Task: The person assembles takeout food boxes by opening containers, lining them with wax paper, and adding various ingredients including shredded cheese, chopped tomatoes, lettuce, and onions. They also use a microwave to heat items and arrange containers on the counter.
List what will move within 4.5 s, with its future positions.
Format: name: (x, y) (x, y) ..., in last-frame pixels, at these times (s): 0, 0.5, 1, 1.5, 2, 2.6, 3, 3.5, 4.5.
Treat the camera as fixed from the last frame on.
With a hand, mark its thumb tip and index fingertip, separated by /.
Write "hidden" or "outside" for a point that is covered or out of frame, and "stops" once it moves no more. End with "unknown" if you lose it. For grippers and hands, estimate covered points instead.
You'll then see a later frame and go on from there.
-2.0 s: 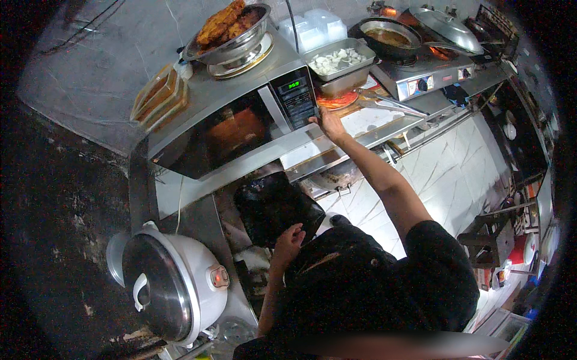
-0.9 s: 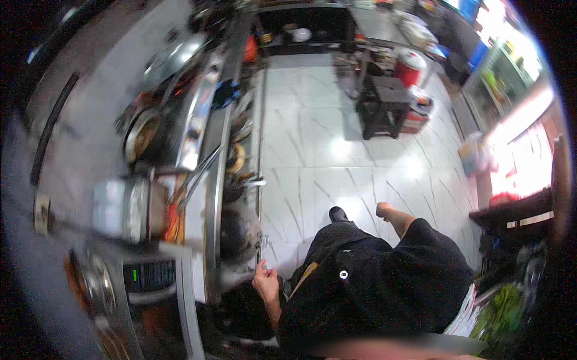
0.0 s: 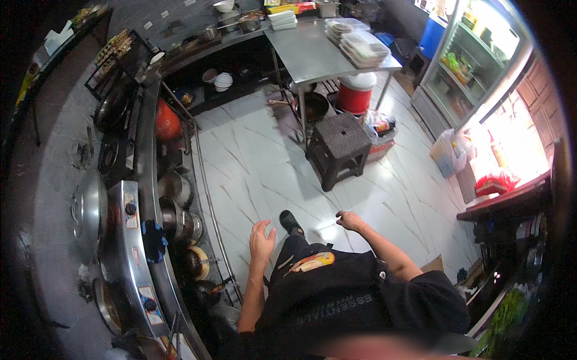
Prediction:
white paper takeout box: (281, 15) (281, 15) (281, 15) (283, 16) (289, 23) (286, 22) (286, 22) (286, 22) (320, 33)
left hand: (274, 230)/(268, 221) (244, 120)/(242, 115) (250, 37)/(249, 34) (272, 18)/(273, 18) (284, 18)/(284, 27) (274, 24)/(278, 31) (273, 24)/(272, 27) (276, 24)/(278, 25) (276, 31)/(275, 34)
right hand: (336, 223)/(337, 217) (301, 140)/(302, 138) (286, 43)/(291, 46) (283, 20)/(292, 27) (286, 17)/(299, 29) (297, 15)/(300, 23) (297, 16)/(301, 21) (291, 16)/(301, 21) (323, 24)/(328, 26)

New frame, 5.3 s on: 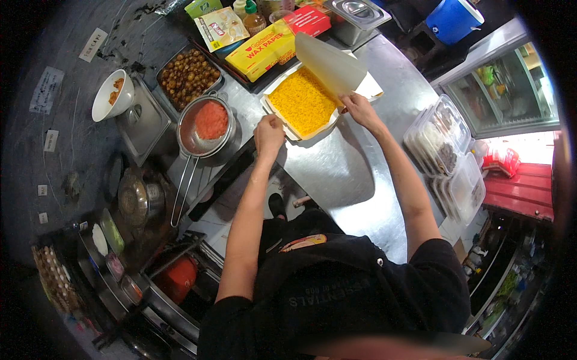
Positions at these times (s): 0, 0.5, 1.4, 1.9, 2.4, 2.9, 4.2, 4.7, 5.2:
white paper takeout box: (303, 103) (304, 98) (295, 130) (306, 141) (358, 173) (359, 174) (355, 177) (357, 176) (359, 174)
left hand: (280, 118)/(278, 119) (279, 104)/(280, 104) (269, 135)/(275, 123) (285, 139)/(287, 132) (332, 197)/(328, 196) (355, 145)/(356, 137) (339, 168)/(337, 147) (326, 162)/(327, 156) (278, 118)/(279, 112)
right hand: (342, 97)/(341, 103) (348, 91)/(343, 97) (342, 101)/(344, 95) (351, 129)/(349, 120) (384, 162)/(388, 149) (375, 192)/(387, 184) (375, 190)/(388, 181) (386, 195)/(383, 189) (351, 155)/(359, 139)

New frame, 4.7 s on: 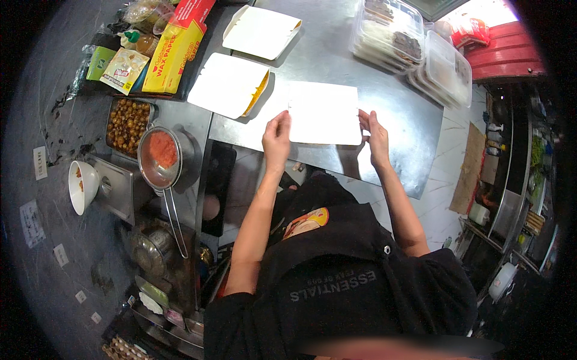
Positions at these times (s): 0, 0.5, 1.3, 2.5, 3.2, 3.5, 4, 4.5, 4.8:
white paper takeout box: (229, 85) (229, 85) (240, 100) (242, 96) (246, 99) (244, 99) (246, 99) (239, 96) (241, 96)
left hand: (284, 118)/(284, 112) (212, 109)/(209, 103) (201, 61)/(196, 42) (206, 82)/(200, 82) (209, 112)/(199, 104) (217, 115)/(206, 106) (220, 118)/(208, 105) (213, 117)/(202, 109) (207, 112)/(211, 110)
right hand: (365, 116)/(360, 111) (302, 98)/(301, 78) (249, 72)/(250, 49) (270, 80)/(268, 61) (264, 82)/(263, 79) (264, 73)/(259, 70) (266, 74)/(263, 73) (272, 73)/(265, 68) (265, 71)/(266, 74)

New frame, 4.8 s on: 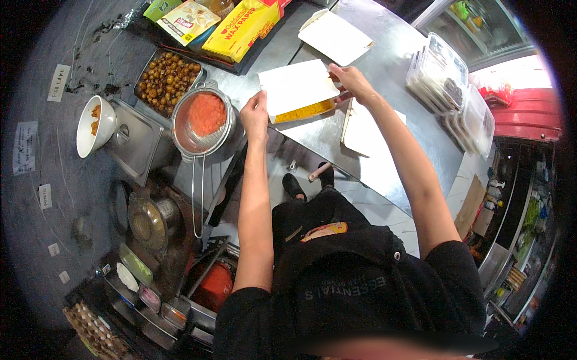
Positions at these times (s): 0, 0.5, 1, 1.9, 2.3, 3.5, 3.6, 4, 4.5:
white paper takeout box: (335, 38) (335, 38) (320, 34) (322, 30) (327, 27) (315, 17) stops
white paper takeout box: (371, 128) (371, 128) (371, 128) (371, 128) (371, 128) (375, 129) (371, 128) (284, 102) (258, 85)
white paper takeout box: (298, 90) (276, 81) (279, 78) (276, 77) (285, 71) (289, 45) stops
left hand: (262, 93)/(263, 94) (255, 101)/(243, 97) (267, 109)/(251, 104) (256, 112)/(244, 101) (257, 97)/(249, 82) (345, 138)/(331, 132) (346, 145)/(333, 135) (271, 123)/(257, 121) (273, 117)/(255, 113)
right hand: (330, 74)/(328, 78) (345, 41)/(354, 36) (347, 39)/(352, 36) (345, 28)/(344, 23) (351, 30)/(357, 30) (396, 128)/(400, 121) (391, 135)/(394, 125) (315, 106)/(323, 96) (293, 89)/(300, 88)

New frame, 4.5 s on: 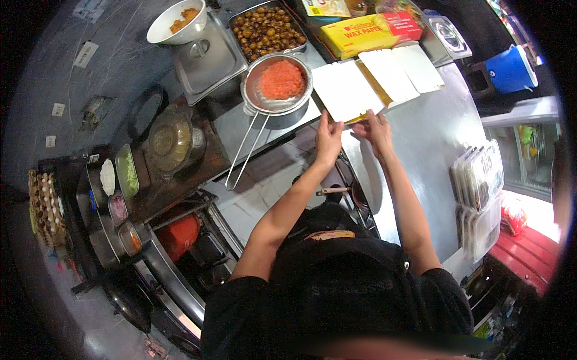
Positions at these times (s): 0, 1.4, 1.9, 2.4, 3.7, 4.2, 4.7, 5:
steel pot of yellow food: (178, 144) (178, 144) (178, 144) (178, 144) (237, 331) outside outside outside
clear round lid: (169, 140) (151, 133) (169, 131) (179, 127) (233, 334) outside outside outside
left hand: (340, 123)/(325, 110) (141, 144)/(149, 148) (152, 142)/(147, 144) (168, 131)/(151, 135) (239, 353)/(228, 340) outside outside outside
right hand: (369, 112)/(371, 115) (304, 155)/(309, 141) (301, 157)/(300, 145) (309, 160)/(306, 149) (224, 321)/(206, 304) outside outside outside

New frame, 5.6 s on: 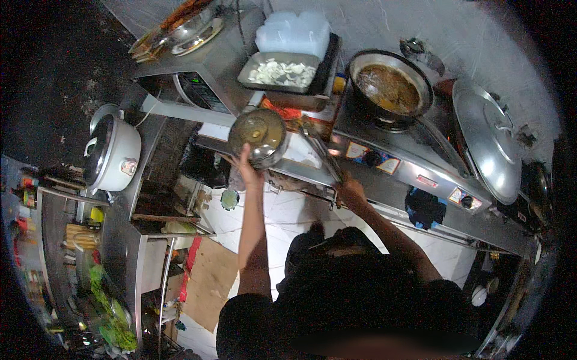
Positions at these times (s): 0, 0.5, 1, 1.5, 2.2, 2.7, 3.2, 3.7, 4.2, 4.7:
steel pot of yellow food: (261, 144) (269, 120) (269, 120) (269, 120) (269, 120) hidden hidden hidden hidden hidden
clear round lid: (258, 135) (267, 115) (267, 115) (267, 115) (267, 115) hidden hidden hidden hidden hidden
metal tongs: (322, 151) (330, 152) (268, 14) outside outside hidden hidden hidden hidden hidden
steel colander of fried chicken with plate: (188, 27) (188, 27) (178, 26) (175, 28) (152, 45) (365, 219) (484, 309) (503, 325) (511, 318) (515, 313)
left hand: (246, 146)/(241, 142) (219, 129)/(206, 128) (180, 53)/(184, 59) (178, 54)/(182, 56) (170, 79)/(179, 74) (305, 158)/(313, 139) (460, 282)/(467, 278) (493, 301)/(493, 303) (508, 304)/(505, 307) (513, 303)/(510, 304)
right hand: (336, 185)/(341, 176) (359, 206)/(361, 193) (244, 60)/(257, 48) (210, 7)/outside (194, 30)/(215, 5) (431, 267)/(480, 232) (477, 346)/(488, 345) (489, 350)/(489, 355) (502, 338)/(501, 342) (504, 330)/(503, 335)

